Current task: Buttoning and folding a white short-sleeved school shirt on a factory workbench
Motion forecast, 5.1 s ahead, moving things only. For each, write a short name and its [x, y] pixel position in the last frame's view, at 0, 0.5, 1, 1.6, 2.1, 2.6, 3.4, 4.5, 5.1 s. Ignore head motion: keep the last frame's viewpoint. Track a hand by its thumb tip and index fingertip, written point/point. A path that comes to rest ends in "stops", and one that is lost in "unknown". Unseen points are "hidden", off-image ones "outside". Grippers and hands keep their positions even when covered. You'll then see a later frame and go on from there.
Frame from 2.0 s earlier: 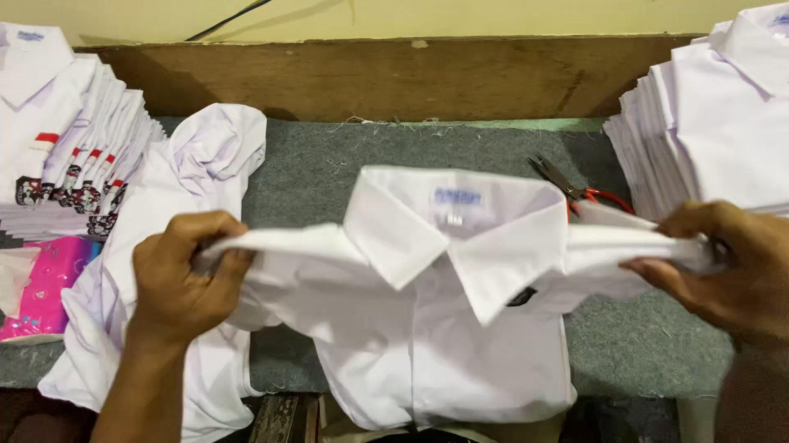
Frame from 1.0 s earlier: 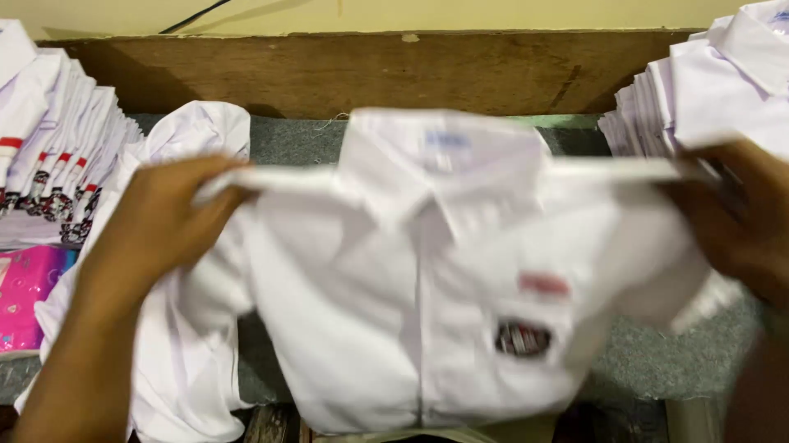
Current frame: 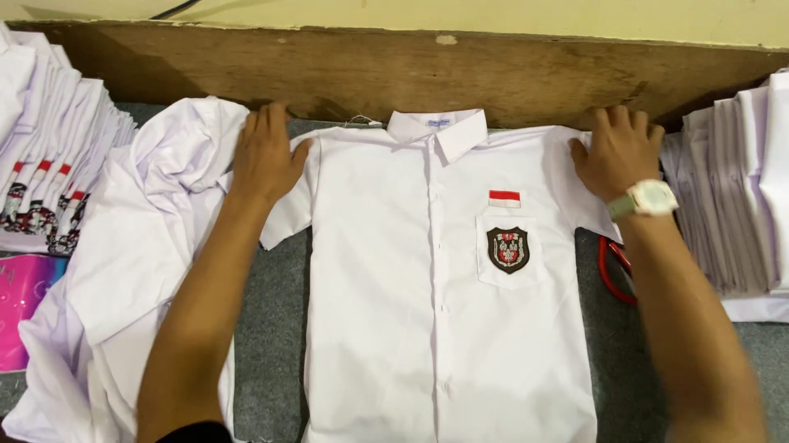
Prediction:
white short-sleeved school shirt: [440, 283] [440, 304] [440, 311] [441, 307] [441, 298] [437, 295] [447, 315] [437, 292] [443, 289]
red-handled scissors: [613, 258] [613, 258] [613, 258] [613, 258] [613, 258] [613, 258] [641, 283] [690, 380] [690, 380]
left hand: [309, 140]/[288, 108] [307, 423]/[297, 424] outside outside outside outside [410, 284]/[413, 265] [413, 208]/[436, 198] [433, 206]/[434, 205]
right hand: [573, 142]/[592, 117] [578, 432]/[587, 416] outside outside outside outside [643, 322]/[653, 304] [431, 216]/[442, 209] [447, 201]/[446, 206]

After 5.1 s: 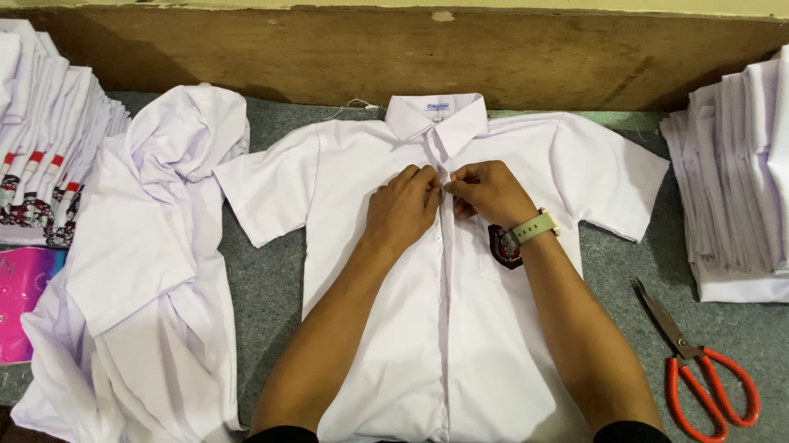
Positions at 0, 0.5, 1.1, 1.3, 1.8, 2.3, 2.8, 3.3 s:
left hand: [434, 190]/[435, 189] [430, 187]/[439, 185] [434, 186]/[439, 181] [432, 189]/[438, 184] [430, 188]/[434, 182] [432, 186]/[431, 175] [428, 190]/[423, 171] [449, 254]/[430, 212]
right hand: [448, 185]/[446, 190] [448, 186]/[445, 188] [451, 189]/[443, 188] [446, 195]/[443, 189] [444, 199]/[444, 191] [443, 193]/[442, 192] [449, 187]/[442, 190] [465, 145]/[461, 132]

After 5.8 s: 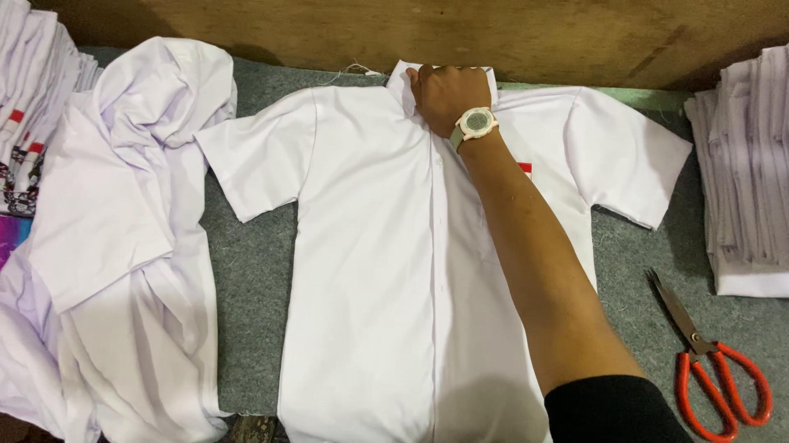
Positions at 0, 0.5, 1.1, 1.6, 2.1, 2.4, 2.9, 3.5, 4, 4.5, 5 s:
right hand: [412, 74]/[436, 90] [410, 74]/[432, 89] [444, 182]/[454, 186] [451, 217]/[454, 218] [450, 231]/[450, 224] [447, 231]/[449, 216] [456, 212]/[459, 207] [454, 220]/[446, 211] [455, 222]/[446, 214] [445, 230]/[441, 210] [445, 234]/[447, 220]

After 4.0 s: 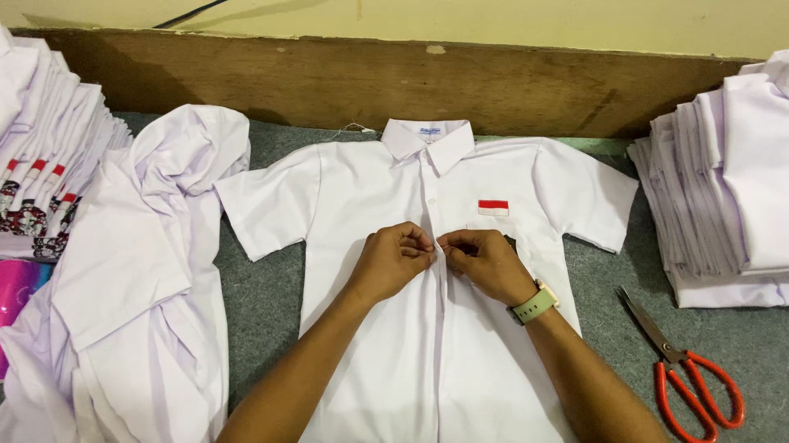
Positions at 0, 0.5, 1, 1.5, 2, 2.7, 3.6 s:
left hand: [432, 259]/[429, 247] [431, 251]/[429, 245] [427, 253]/[430, 246] [429, 258]/[426, 239] [421, 255]/[419, 239] [424, 256]/[416, 236] [459, 404]/[436, 412]
right hand: [448, 254]/[439, 248] [439, 261]/[435, 244] [440, 265]/[441, 253] [438, 267]/[437, 251] [442, 265]/[435, 250] [443, 264]/[439, 249] [449, 230]/[438, 224]

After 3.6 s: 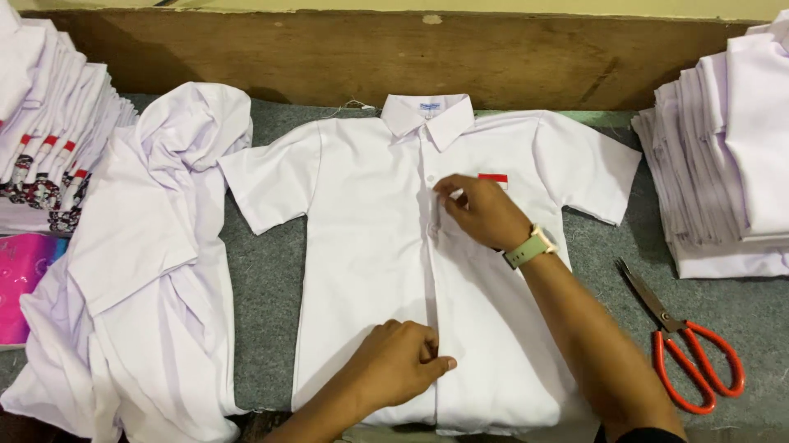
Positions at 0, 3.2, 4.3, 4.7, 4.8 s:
left hand: [454, 363]/[432, 372] [392, 414]/[402, 391] [436, 294]/[432, 287] stops
right hand: [446, 199]/[436, 194] [439, 165]/[439, 167] [446, 286]/[452, 292] [457, 288]/[457, 290] [456, 287]/[456, 289]

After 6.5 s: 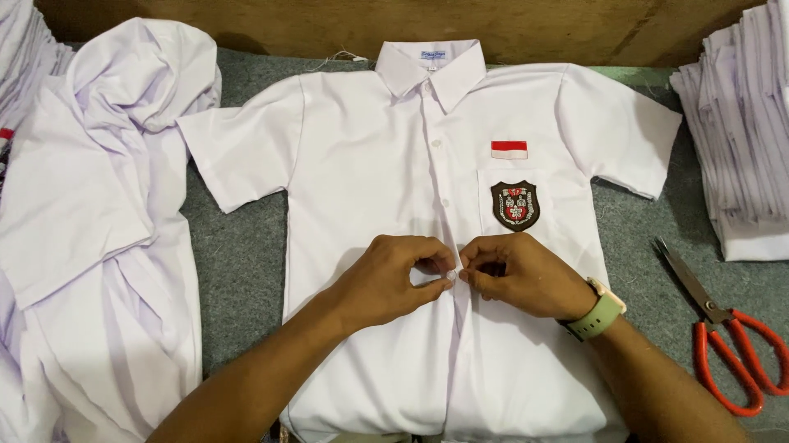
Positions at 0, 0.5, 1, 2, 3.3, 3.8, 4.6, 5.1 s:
left hand: [444, 282]/[450, 272] [445, 276]/[452, 268] [449, 272]/[467, 259] [442, 272]/[441, 261] [443, 285]/[444, 262] [297, 173]/[264, 183] [294, 159]/[269, 165] [310, 82]/[294, 77]
right hand: [467, 280]/[458, 277] [471, 277]/[461, 277] [460, 278]/[463, 276] [455, 287]/[454, 268] [462, 265]/[458, 261] [575, 179]/[601, 178] [589, 167]/[613, 163] [557, 81]/[575, 63]

